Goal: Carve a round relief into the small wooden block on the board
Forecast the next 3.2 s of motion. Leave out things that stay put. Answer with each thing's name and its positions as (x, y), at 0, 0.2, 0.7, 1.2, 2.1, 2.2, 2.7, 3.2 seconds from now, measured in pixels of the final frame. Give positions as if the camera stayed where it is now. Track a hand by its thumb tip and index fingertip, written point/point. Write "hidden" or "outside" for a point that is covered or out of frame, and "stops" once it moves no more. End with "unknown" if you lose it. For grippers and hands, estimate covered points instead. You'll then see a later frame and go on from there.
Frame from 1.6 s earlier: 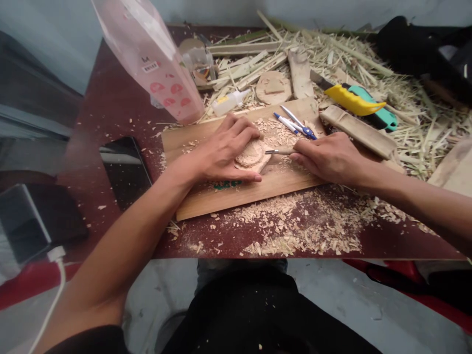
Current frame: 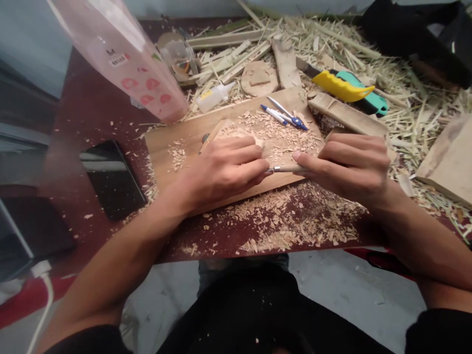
wood-handled carving chisel: (299, 169) (298, 169) (296, 169) (298, 168) (324, 144) (333, 144) (333, 122) (304, 138)
small wooden block with round relief: (242, 141) (242, 141) (242, 141) (242, 141) (239, 150) (240, 151) (241, 149) (243, 148)
left hand: (271, 172)/(258, 177) (269, 171)/(256, 179) (268, 167)/(260, 171) (267, 171)/(268, 171) (257, 153)/(255, 131) (251, 151)/(247, 120) (249, 152)/(247, 117) (245, 149)/(246, 120)
right hand: (293, 166)/(287, 161) (293, 167)/(286, 162) (296, 171)/(288, 166) (300, 164)/(293, 165) (313, 151)/(313, 148) (314, 151)/(325, 151) (295, 123)/(302, 126) (334, 82)/(331, 133)

